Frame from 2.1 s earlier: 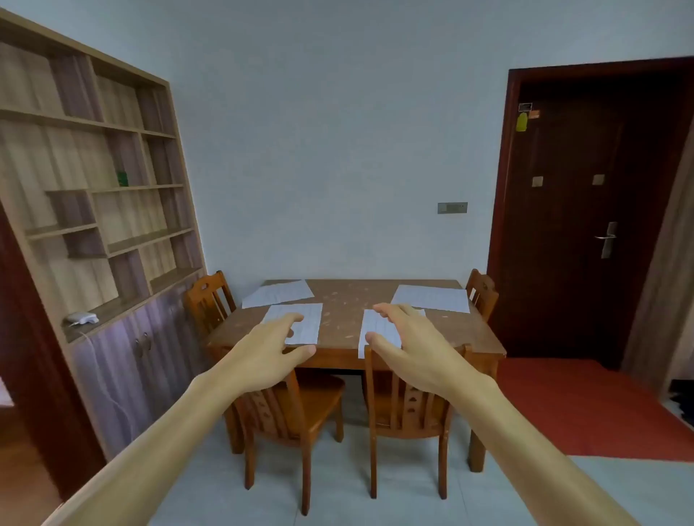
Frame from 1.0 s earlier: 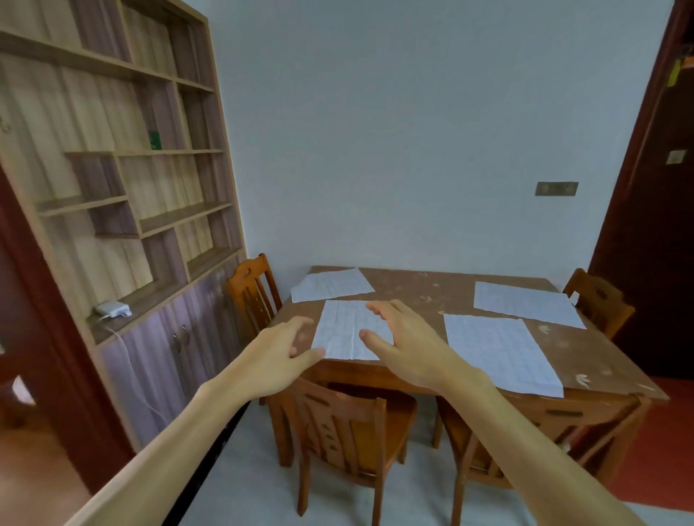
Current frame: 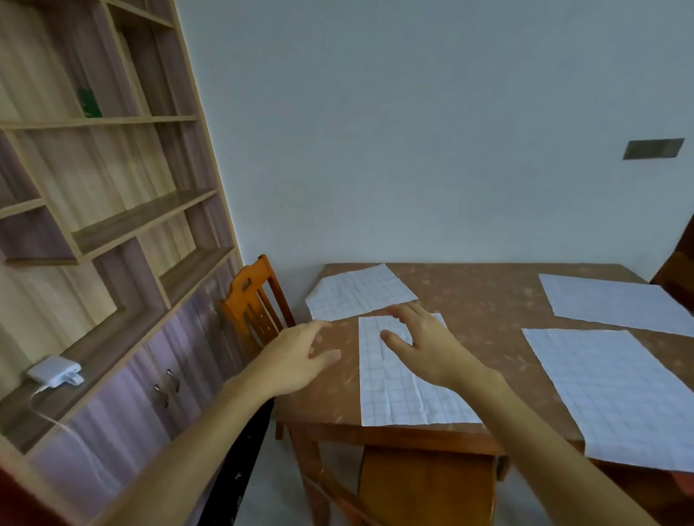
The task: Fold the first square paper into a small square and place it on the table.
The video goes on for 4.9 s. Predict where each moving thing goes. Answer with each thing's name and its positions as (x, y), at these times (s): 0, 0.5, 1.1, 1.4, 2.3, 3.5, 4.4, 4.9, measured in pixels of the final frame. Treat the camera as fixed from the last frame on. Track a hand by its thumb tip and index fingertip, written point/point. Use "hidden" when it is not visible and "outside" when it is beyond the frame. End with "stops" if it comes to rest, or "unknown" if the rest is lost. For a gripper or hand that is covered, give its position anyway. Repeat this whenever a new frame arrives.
white grid-patterned paper sheet: (403, 372) (403, 372) (403, 372) (403, 372) (410, 362) (380, 287) (356, 264) (363, 254)
left hand: (342, 349)/(335, 320) (327, 320)/(331, 306) (389, 374)/(392, 368) (399, 408)/(406, 398) (396, 398)/(394, 400) (358, 226)/(362, 226) (334, 187)/(336, 192) (337, 177)/(328, 197)
right hand: (383, 328)/(388, 305) (368, 309)/(380, 296) (417, 361)/(423, 354) (443, 392)/(448, 389) (459, 411)/(466, 410) (372, 235)/(374, 223) (371, 178)/(380, 194) (398, 167)/(407, 189)

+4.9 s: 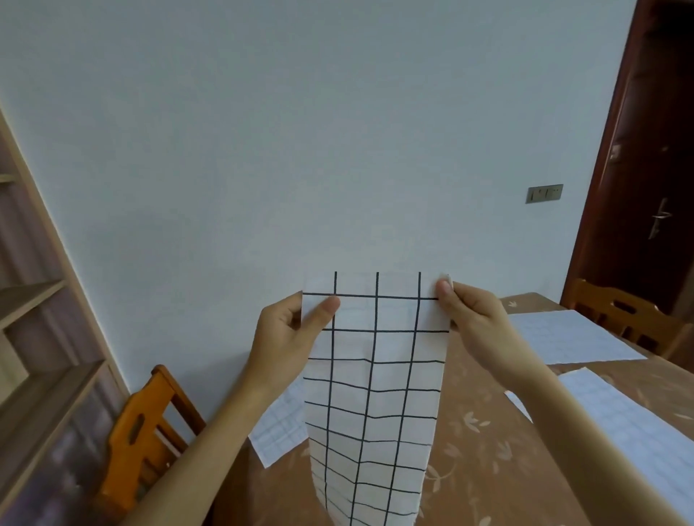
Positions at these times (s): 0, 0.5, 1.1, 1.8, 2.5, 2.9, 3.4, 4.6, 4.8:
white grid-patterned paper sheet: (372, 399) (389, 391) (370, 382) (368, 401) (361, 390) (378, 398) (374, 395) (362, 380) (373, 384)
left hand: (337, 302)/(318, 333) (349, 304)/(341, 299) (326, 304)/(329, 296) (293, 294)/(312, 291) (318, 294)/(328, 306) (321, 326)/(331, 308) (307, 311)/(317, 302) (328, 286)/(332, 290) (339, 315)/(333, 299)
right hand: (441, 275)/(464, 312) (437, 303)/(426, 304) (432, 304)/(420, 305) (439, 298)/(419, 305) (417, 327)/(407, 320) (424, 313)/(416, 307) (424, 321)/(421, 325) (424, 319)/(413, 313) (424, 312)/(451, 336)

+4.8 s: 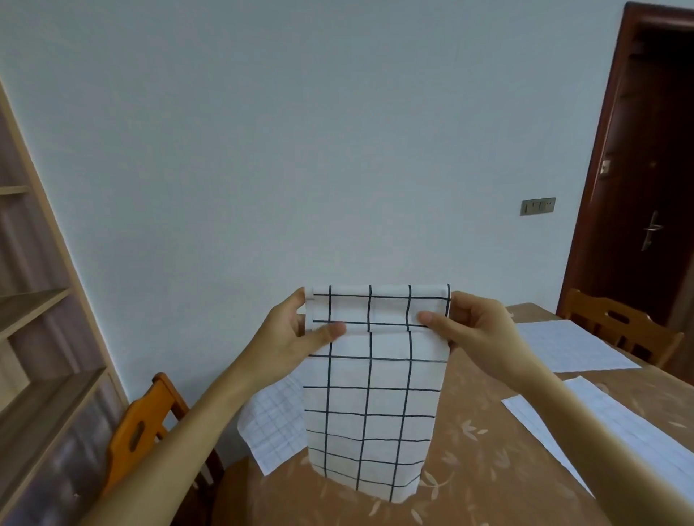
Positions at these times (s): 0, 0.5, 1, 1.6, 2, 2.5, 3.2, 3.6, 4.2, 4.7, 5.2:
white grid-patterned paper sheet: (373, 385) (369, 396) (385, 375) (382, 378) (378, 374) (387, 389) (393, 384) (386, 362) (395, 358) (394, 369) (390, 359)
left hand: (341, 316)/(336, 302) (339, 304)/(337, 315) (316, 290)/(347, 298) (356, 325)/(350, 301) (340, 332)/(350, 318) (340, 320)/(350, 315) (347, 306)/(357, 307) (348, 317)/(338, 288) (346, 317)/(345, 299) (337, 323)/(356, 315) (352, 333)/(347, 309)
right hand: (420, 315)/(445, 336) (427, 328)/(420, 316) (457, 312)/(442, 313) (434, 327)/(421, 319) (431, 327)/(418, 317) (440, 324)/(427, 315) (450, 324)/(433, 312) (445, 305)/(421, 304) (436, 323)/(429, 304) (446, 323)/(434, 312) (469, 292)/(432, 297)

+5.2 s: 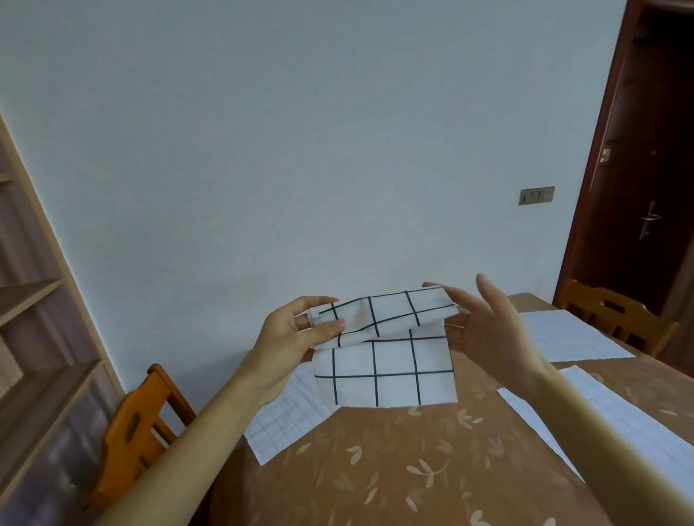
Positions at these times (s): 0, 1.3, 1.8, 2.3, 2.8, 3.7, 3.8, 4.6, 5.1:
white grid-patterned paper sheet: (384, 351) (386, 351) (404, 369) (404, 371) (413, 364) (414, 448) (406, 454) outside outside
left hand: (345, 325)/(340, 300) (373, 312)/(361, 319) (370, 304)/(387, 307) (385, 309)/(387, 304) (396, 357)/(400, 344) (394, 439)/(387, 428) (390, 451)/(383, 427) outside/(385, 525) outside
right hand: (465, 283)/(427, 288) (409, 314)/(420, 320) (403, 313)/(381, 306) (408, 342)/(401, 342) (421, 346)/(411, 330) (417, 433)/(406, 427) (413, 449)/(406, 448) outside/(420, 517) outside

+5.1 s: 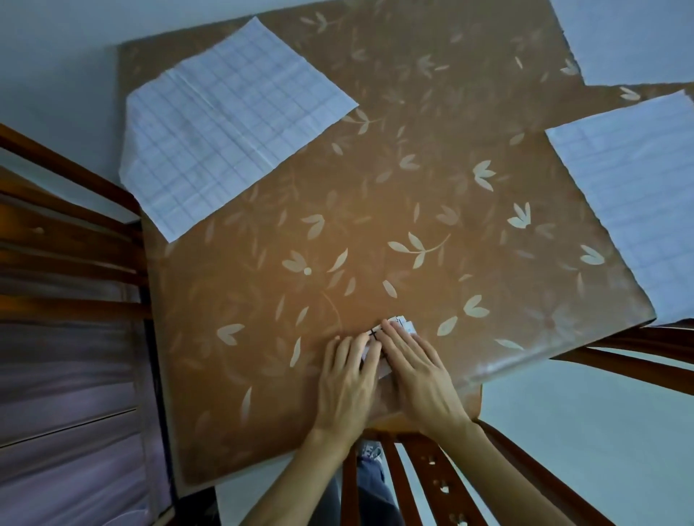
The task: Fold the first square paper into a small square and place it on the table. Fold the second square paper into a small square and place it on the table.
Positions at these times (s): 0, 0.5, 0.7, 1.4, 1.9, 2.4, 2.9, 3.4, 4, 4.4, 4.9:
left hand: (374, 366)/(372, 344) (382, 371)/(376, 332) (382, 373)/(376, 334) (264, 450)/(265, 413) (62, 469)/(62, 412) outside outside (66, 124)/(89, 96) (212, 53)/(228, 50) (272, 71)/(293, 58) (275, 80)/(289, 56)
right hand: (388, 362)/(381, 333) (390, 358)/(400, 324) (390, 359)/(404, 320) (373, 420)/(363, 374) (184, 429)/(181, 374) outside (31, 208)/(56, 166) (160, 141)/(180, 119) (278, 82)/(294, 77) (323, 89)/(337, 85) (322, 103)/(337, 97)

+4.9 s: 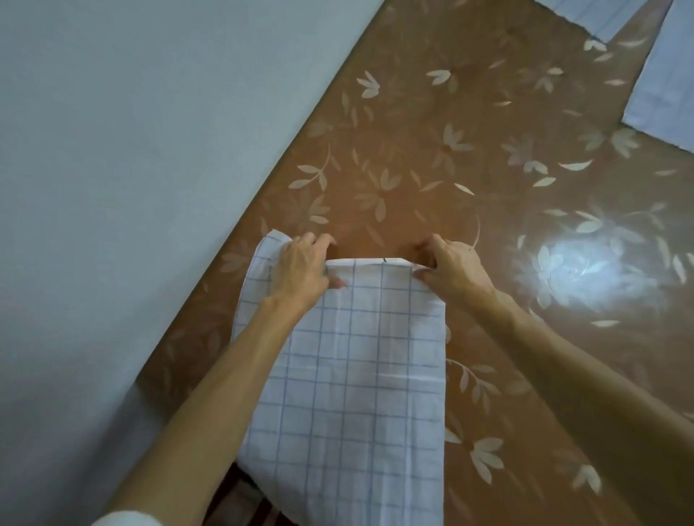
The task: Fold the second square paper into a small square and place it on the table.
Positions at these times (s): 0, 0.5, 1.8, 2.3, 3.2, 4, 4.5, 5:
white grid-patterned paper sheet: (347, 380) (375, 433) hidden hidden hidden hidden hidden hidden
left hand: (343, 283)/(330, 245) (343, 288)/(314, 297) unknown
right hand: (419, 272)/(420, 251) (466, 287)/(494, 285) unknown

